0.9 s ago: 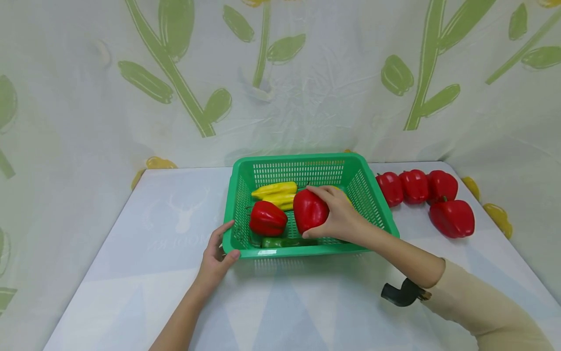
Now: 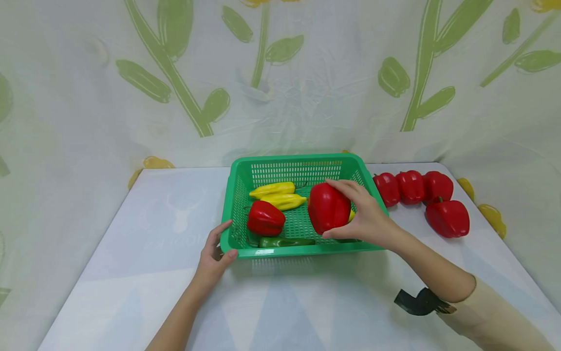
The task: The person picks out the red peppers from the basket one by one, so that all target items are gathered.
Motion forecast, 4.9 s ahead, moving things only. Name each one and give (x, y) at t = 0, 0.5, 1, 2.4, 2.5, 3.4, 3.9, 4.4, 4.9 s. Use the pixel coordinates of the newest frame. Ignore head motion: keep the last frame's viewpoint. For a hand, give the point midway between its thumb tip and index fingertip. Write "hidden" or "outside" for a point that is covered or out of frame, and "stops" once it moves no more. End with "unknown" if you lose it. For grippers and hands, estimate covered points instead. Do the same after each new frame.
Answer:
red bell pepper: (329, 209) (349, 208) (380, 197) (440, 205) (437, 208) (424, 220) stops
right hand: (324, 207) (345, 207) (379, 199) (442, 206) (440, 209) (427, 222) (426, 221) (426, 215) (423, 204)

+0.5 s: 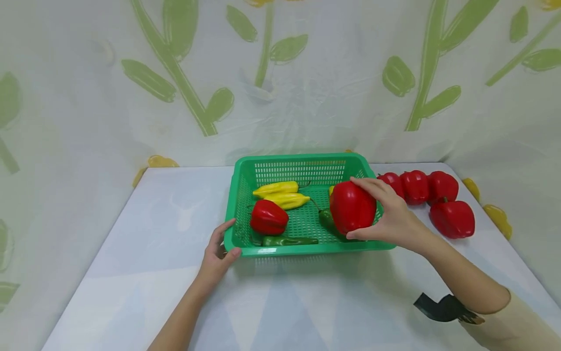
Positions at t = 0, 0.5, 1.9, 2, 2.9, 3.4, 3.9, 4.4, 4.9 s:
red bell pepper: (352, 208) (384, 196) (445, 205) (442, 208) (429, 220) stops
right hand: (348, 207) (383, 198) (447, 206) (444, 209) (431, 223) (430, 221) (430, 216) (427, 204) (411, 195)

